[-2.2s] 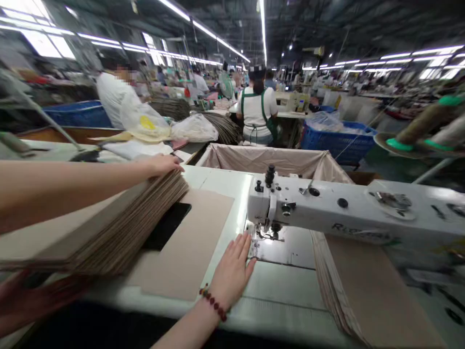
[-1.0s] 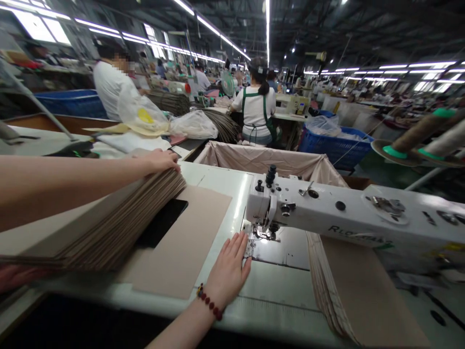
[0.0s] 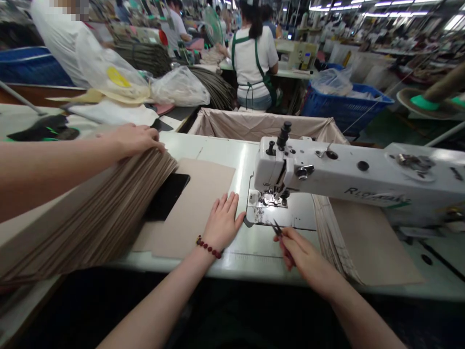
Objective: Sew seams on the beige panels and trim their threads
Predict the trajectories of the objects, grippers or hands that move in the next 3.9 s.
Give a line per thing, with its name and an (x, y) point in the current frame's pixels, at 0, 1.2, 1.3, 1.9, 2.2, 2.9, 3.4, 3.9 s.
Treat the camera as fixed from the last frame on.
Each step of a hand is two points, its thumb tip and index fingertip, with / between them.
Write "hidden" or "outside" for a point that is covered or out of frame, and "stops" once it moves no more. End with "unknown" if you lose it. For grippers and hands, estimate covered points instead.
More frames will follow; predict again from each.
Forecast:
thread snips: (278, 231) (271, 216) (272, 215) (275, 213) (273, 214) (270, 221) stops
black smartphone: (167, 196) (167, 196) (167, 196) (167, 196) (167, 196) (167, 196) (167, 196) (176, 190)
left hand: (244, 213)/(240, 196) (254, 204)/(254, 195) (259, 202)/(258, 197) (257, 195)/(257, 193) (241, 185)/(241, 187) (189, 211)/(177, 198) (192, 203)/(167, 191) (180, 196)/(163, 185)
right hand: (279, 236)/(274, 239) (271, 216)/(270, 223) (274, 217)/(272, 223) (279, 218)/(274, 224) (277, 219)/(274, 225) (272, 227)/(268, 229) (272, 228)/(269, 230) (272, 227)/(271, 233)

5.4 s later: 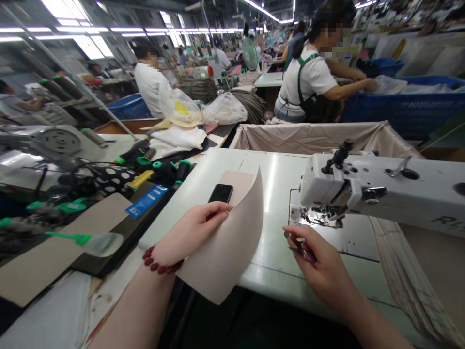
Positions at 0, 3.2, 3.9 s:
thread snips: (302, 248) hidden outside
beige fabric panel: (229, 242) outside outside
left hand: (228, 214)/(237, 212) outside outside

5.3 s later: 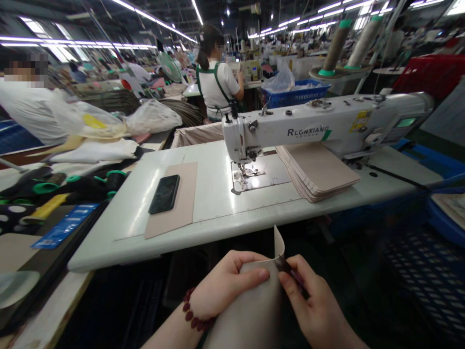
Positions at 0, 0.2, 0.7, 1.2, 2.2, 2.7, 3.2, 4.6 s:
right hand: (284, 275)/(282, 280) (285, 275)/(285, 278) (285, 272)/(284, 277) (285, 278)/(288, 288) (286, 277)/(289, 284) (285, 278)/(287, 285) (285, 279)/(284, 276) (282, 278)/(281, 282)

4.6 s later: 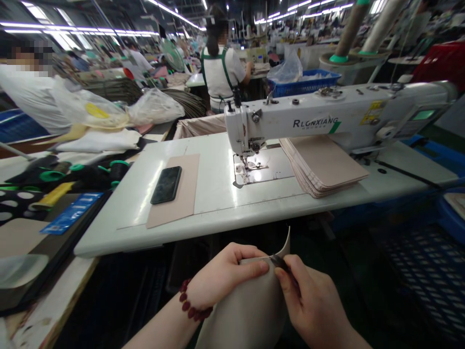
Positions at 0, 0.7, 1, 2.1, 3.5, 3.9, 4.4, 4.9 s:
left hand: (271, 265)/(276, 269) (267, 264)/(274, 257) (269, 265)/(275, 263) (267, 269)/(272, 265) (268, 267)/(276, 261) (271, 274)/(277, 276) (268, 269)/(275, 259) (269, 267)/(276, 261)

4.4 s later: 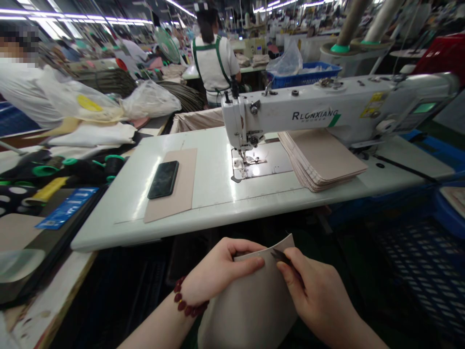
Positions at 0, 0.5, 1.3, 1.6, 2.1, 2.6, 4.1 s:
left hand: (266, 261)/(273, 251) (267, 259)/(274, 254) (267, 262)/(273, 254) (267, 261)/(274, 252) (269, 265)/(273, 268) (270, 262)/(275, 259) (271, 265)/(277, 261)

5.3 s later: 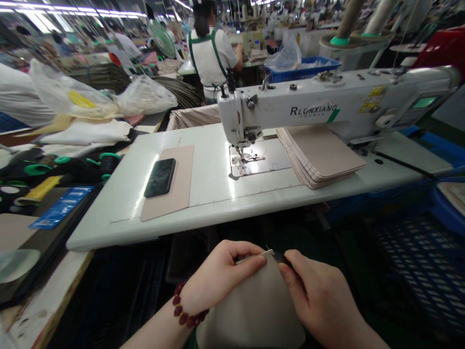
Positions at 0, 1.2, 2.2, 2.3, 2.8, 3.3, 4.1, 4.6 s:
thread snips: (281, 258) (283, 261) (292, 255) (292, 243) (289, 227) (289, 234) hidden hidden
beige fabric panel: (251, 306) (250, 311) (259, 242) (257, 243) (244, 274) (244, 267) (219, 212) (212, 204)
left hand: (267, 258)/(274, 258) (265, 263)/(272, 269) (255, 255)/(264, 228) (260, 259)/(265, 224) (250, 223)/(247, 231) (251, 218)/(246, 230) (184, 158)/(183, 168) (182, 153)/(180, 161)
right hand: (286, 268)/(284, 266) (287, 275)/(286, 272) (265, 255)/(260, 243) (264, 244)/(257, 234) (263, 230)/(265, 231) (278, 230)/(275, 227) unknown

